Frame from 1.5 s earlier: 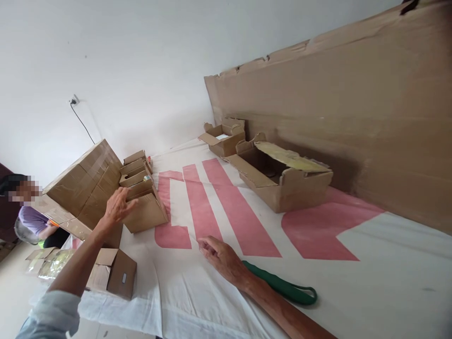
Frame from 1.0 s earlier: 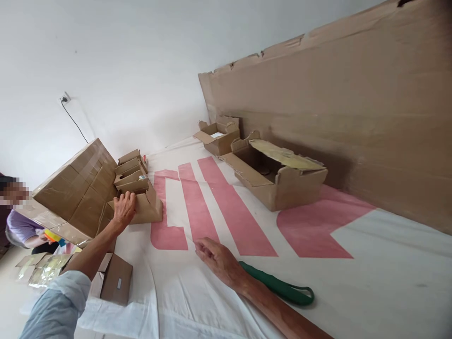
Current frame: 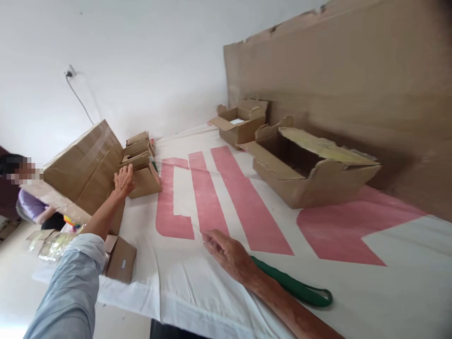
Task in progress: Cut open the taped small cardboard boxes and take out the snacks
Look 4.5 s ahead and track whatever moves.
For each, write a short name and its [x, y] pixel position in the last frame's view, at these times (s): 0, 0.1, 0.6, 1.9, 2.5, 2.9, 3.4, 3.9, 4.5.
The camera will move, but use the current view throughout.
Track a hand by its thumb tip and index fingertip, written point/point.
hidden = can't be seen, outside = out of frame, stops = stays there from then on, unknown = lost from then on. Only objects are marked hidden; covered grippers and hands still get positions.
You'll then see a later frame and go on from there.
empty open small cardboard box: [143, 179] [134, 187] stops
small cardboard box with a short tape strip: [118, 259] [118, 259] [106, 268] [141, 282] [141, 282] [143, 283] [144, 280] [144, 278] [151, 281]
green utility knife: [292, 284] [292, 284] [292, 284] [190, 276] [137, 263] [133, 262] [135, 261] [156, 256] [231, 271]
left hand: [134, 183]/[133, 169] [130, 191]/[128, 174] [91, 279]/[105, 235] [111, 274]/[118, 270] [116, 274]/[118, 270] [117, 275]/[120, 269] [118, 275]/[119, 270] [117, 275]/[117, 269] [121, 298]/[124, 257]
right hand: [206, 243]/[203, 243] [208, 245]/[203, 242] [230, 256]/[226, 244] [189, 260]/[194, 260] [147, 261]/[152, 266] [141, 260]/[152, 264] [144, 254]/[158, 258] [165, 252]/[174, 257] [234, 274]/[231, 266]

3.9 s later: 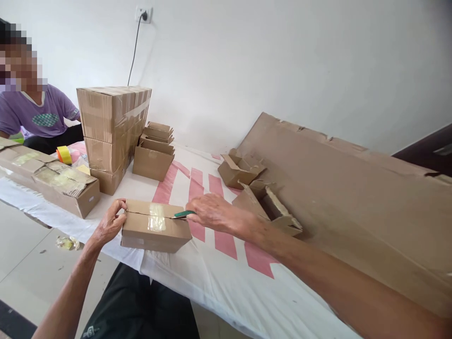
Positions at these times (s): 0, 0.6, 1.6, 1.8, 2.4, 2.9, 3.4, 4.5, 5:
small cardboard box with a short tape strip: [155, 227] [162, 230] [169, 237] [169, 234] [164, 235] [165, 243] [162, 232] stops
green utility knife: [185, 214] [206, 248] hidden hidden hidden [222, 257] stops
red snack packet: hidden [176, 236] [176, 236] [176, 236] [169, 236] [198, 211] [212, 181] [185, 175] [183, 175]
left hand: [124, 217]/[125, 212] [133, 233]/[135, 206] [152, 238]/[143, 202] [146, 225]/[143, 201] [141, 249]/[136, 208] [139, 246]/[132, 210] [159, 209]/[152, 191] [174, 182]/[169, 172] [172, 183]/[168, 172]
right hand: [185, 215]/[193, 221] [205, 251]/[201, 247] [213, 229]/[204, 219] [215, 235]/[211, 215] [185, 228]/[187, 237] [212, 201]/[213, 213] [233, 183]/[217, 186] [185, 184]/[181, 184] [183, 185]/[180, 185]

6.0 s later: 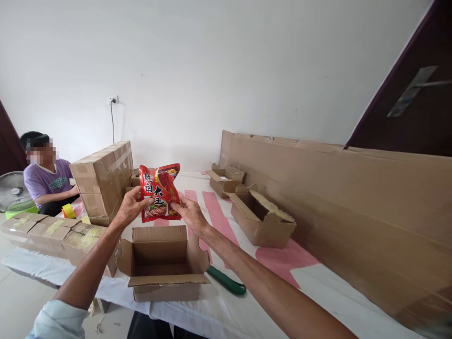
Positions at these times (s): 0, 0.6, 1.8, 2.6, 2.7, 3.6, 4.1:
red snack packet: [160, 192] [147, 197] [155, 193] [160, 202] [159, 202] [155, 199] [159, 192]
left hand: [156, 201]/[153, 192] [136, 199]/[137, 197] [149, 194]/[148, 190] [147, 217]/[152, 208] unknown
right hand: [168, 203]/[165, 200] [198, 229]/[195, 232] [204, 240]/[198, 242] [208, 241]/[203, 241] stops

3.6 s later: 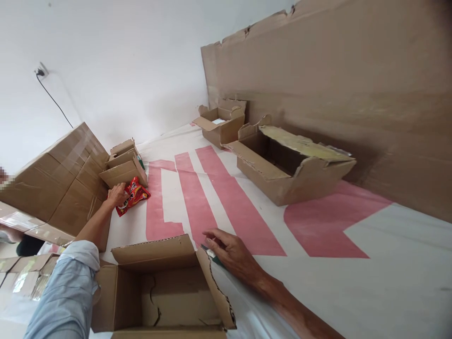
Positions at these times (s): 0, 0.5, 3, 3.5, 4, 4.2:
small cardboard box with a short tape strip: [162, 292] [162, 292] [145, 223] [139, 218] [129, 204] [127, 198]
red snack packet: [133, 196] [129, 189] [134, 186] [132, 184] [147, 184] [147, 184]
left hand: [128, 195]/[126, 189] [124, 186]/[125, 181] [131, 189]/[128, 189] [129, 190]/[125, 191] unknown
right hand: [206, 238]/[200, 237] [208, 236]/[201, 234] [186, 244]/[176, 217] [168, 230]/[167, 212] [147, 211]/[152, 201] [143, 206]/[147, 196]

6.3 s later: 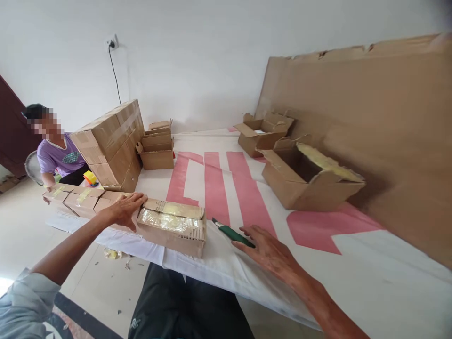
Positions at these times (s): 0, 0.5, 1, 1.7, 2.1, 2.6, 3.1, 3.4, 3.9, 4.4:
small cardboard box with a heavily taped top: [172, 227] [182, 230] [175, 233] [178, 232] [179, 232] [184, 232] [188, 236] [189, 234] [194, 232] [198, 230]
green utility knife: [234, 234] [246, 236] [210, 218] [191, 213] [187, 212] [193, 215] [267, 213] [255, 237] [254, 242] [254, 248]
left hand: [134, 230]/[149, 200] [156, 239]/[161, 207] [155, 232]/[157, 220] [161, 231]/[154, 224] [159, 229]/[157, 221] [160, 228]/[160, 220] [161, 226]/[162, 216] [166, 231]/[163, 216] [168, 229]/[161, 219] [174, 227]/[173, 219]
right hand: [234, 239]/[237, 233] [250, 243]/[251, 243] [215, 217]/[216, 224] [191, 213]/[197, 220] [189, 211]/[199, 219] [198, 214]/[212, 221] [274, 216]/[271, 219] [259, 242]/[258, 239] [208, 228]/[204, 213] [209, 197]/[232, 208]

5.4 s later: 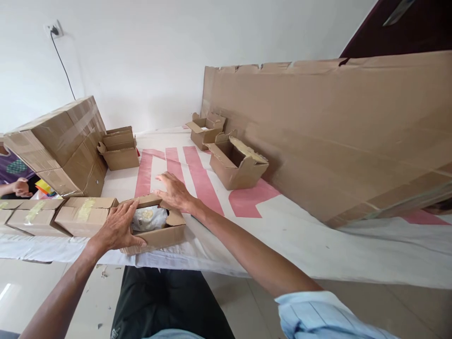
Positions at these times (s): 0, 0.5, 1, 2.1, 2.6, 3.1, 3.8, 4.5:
small cardboard box with a heavily taped top: [153, 226] [155, 228] [153, 228] [156, 233] [155, 232] [152, 232] [152, 232] [158, 234]
white snack packet: [150, 219] [150, 219] [142, 225] [136, 223] [135, 225] [133, 226] [132, 226] [136, 225]
left hand: [146, 242]/[143, 201] [151, 248]/[139, 204] [152, 247]/[135, 205] [151, 240]/[126, 202] [152, 243]/[129, 204] [151, 243]/[130, 204] [151, 242]/[129, 204] [145, 230]/[142, 220]
right hand: [151, 195]/[152, 187] [182, 201]/[174, 203] [164, 219]/[164, 215] [156, 200]/[160, 207] unknown

